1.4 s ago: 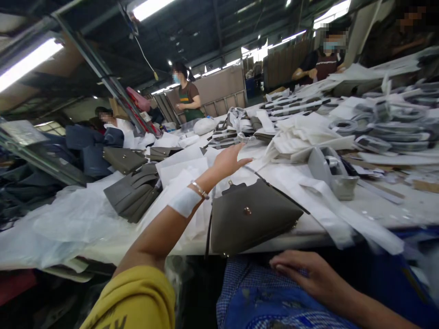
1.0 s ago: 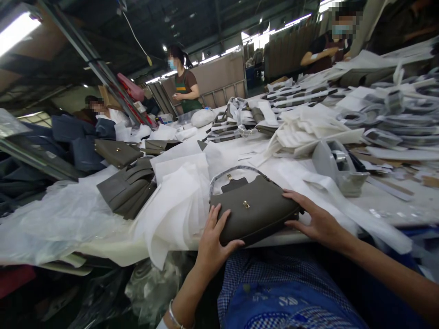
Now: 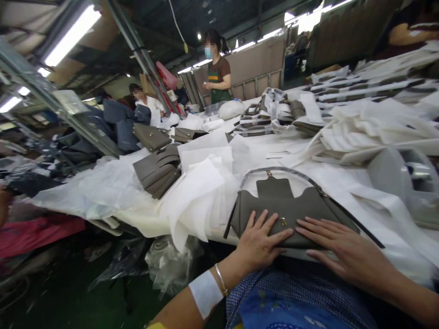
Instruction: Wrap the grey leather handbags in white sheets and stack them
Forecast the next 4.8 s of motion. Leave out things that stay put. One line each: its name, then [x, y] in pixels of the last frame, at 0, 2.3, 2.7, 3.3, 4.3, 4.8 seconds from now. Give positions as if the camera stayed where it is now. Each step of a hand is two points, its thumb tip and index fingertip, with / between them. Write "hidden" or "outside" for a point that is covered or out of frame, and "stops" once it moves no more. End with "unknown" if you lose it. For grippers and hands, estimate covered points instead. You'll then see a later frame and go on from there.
grey leather handbag with plastic-wrapped handle: [288, 218] [268, 196] stops
grey leather handbag with gold studs: [155, 168] [155, 168] [155, 168] [151, 171] [171, 170] [183, 169]
left hand: [285, 253]/[292, 231] [214, 187]/[211, 174] [215, 186]/[212, 175] [215, 185]/[212, 176] [181, 184]/[178, 175] [187, 185]/[180, 174]

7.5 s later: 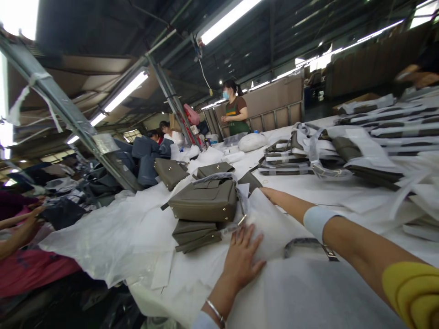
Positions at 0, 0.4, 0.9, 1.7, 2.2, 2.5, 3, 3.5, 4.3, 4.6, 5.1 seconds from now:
grey leather handbag with plastic-wrapped handle: [326, 292] [326, 292] [326, 292] outside outside outside outside outside outside stops
white wrapping sheet: [326, 292] [326, 292] [326, 292] outside outside outside [327, 314] [334, 322] outside outside outside
grey leather handbag with gold studs: hidden [255, 158] [217, 181] [232, 187] stops
left hand: [266, 266]/[264, 239] [260, 260]/[259, 241] [250, 261]/[252, 249] outside outside outside outside outside outside outside outside

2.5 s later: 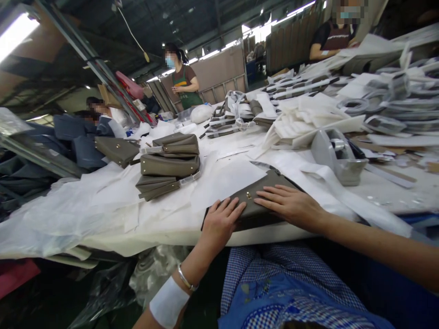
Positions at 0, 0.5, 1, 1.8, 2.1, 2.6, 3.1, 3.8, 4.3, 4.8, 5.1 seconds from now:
white wrapping sheet: [233, 181] [221, 180] [228, 187] [247, 191] [247, 194] [247, 195] [250, 195] stops
left hand: [237, 219]/[246, 204] [242, 229]/[248, 215] [242, 230]/[248, 214] [244, 231]/[249, 217] [243, 233]/[247, 220] [249, 210]/[248, 195] [245, 214]/[245, 198] [246, 215]/[247, 201] [243, 215]/[246, 199] [246, 228]/[248, 203] [242, 228]/[249, 207]
right hand: [273, 209]/[255, 201] [257, 199]/[244, 196] [251, 187]/[234, 185] [253, 212]/[238, 199] [260, 216]/[243, 203] [260, 215]/[244, 201] [261, 211]/[249, 202] [262, 210]/[249, 204] [264, 221]/[249, 203] [271, 214]/[254, 205] [271, 224]/[255, 210]

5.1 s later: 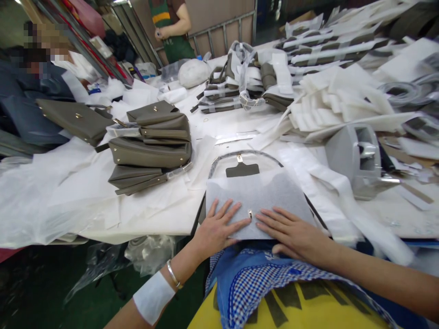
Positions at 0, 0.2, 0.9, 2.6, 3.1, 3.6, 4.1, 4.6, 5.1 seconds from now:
left hand: [239, 240]/[250, 220] [241, 243]/[248, 217] [226, 228]/[236, 216] unknown
right hand: [273, 243]/[257, 225] [271, 233]/[257, 221] [281, 221]/[267, 218] unknown

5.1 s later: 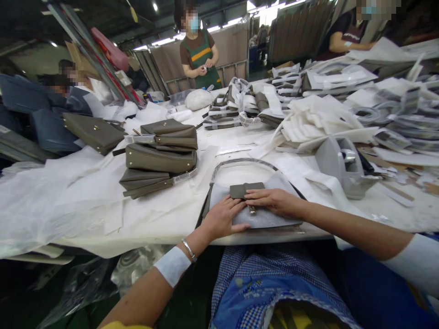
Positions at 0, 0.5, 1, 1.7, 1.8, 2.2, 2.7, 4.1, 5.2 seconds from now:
left hand: [250, 228]/[248, 205] [250, 228]/[257, 219] [248, 227]/[259, 219] [247, 227]/[261, 217] [247, 227]/[261, 217] [247, 227]/[258, 218] [249, 229]/[256, 219] [261, 226]/[263, 204] [246, 216]/[259, 202]
right hand: [261, 204]/[244, 205] [258, 209]/[245, 209] [249, 208]/[250, 209] [347, 134]/[346, 133] [350, 135]/[349, 136] [344, 133]/[337, 127] [265, 226]/[260, 217] [400, 231]/[381, 220] [347, 305]/[314, 268]

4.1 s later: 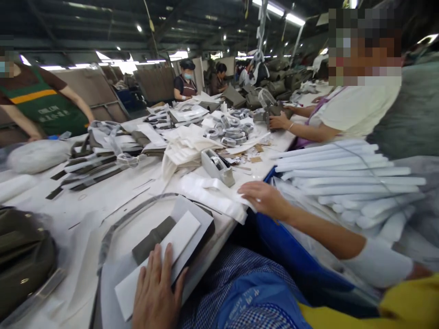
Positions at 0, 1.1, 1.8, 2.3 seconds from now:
folded white foam pad: [159, 263] [161, 257] [163, 248] [157, 259]
long white foam strip: hidden [230, 264] [182, 239] [177, 257]
left hand: [182, 269]/[170, 245] [166, 271]/[170, 244] [171, 278]/[164, 243] [162, 285]/[169, 249]
right hand: [246, 197]/[240, 195] [239, 294]/[221, 276] [185, 274]/[174, 278] [201, 239]/[179, 244]

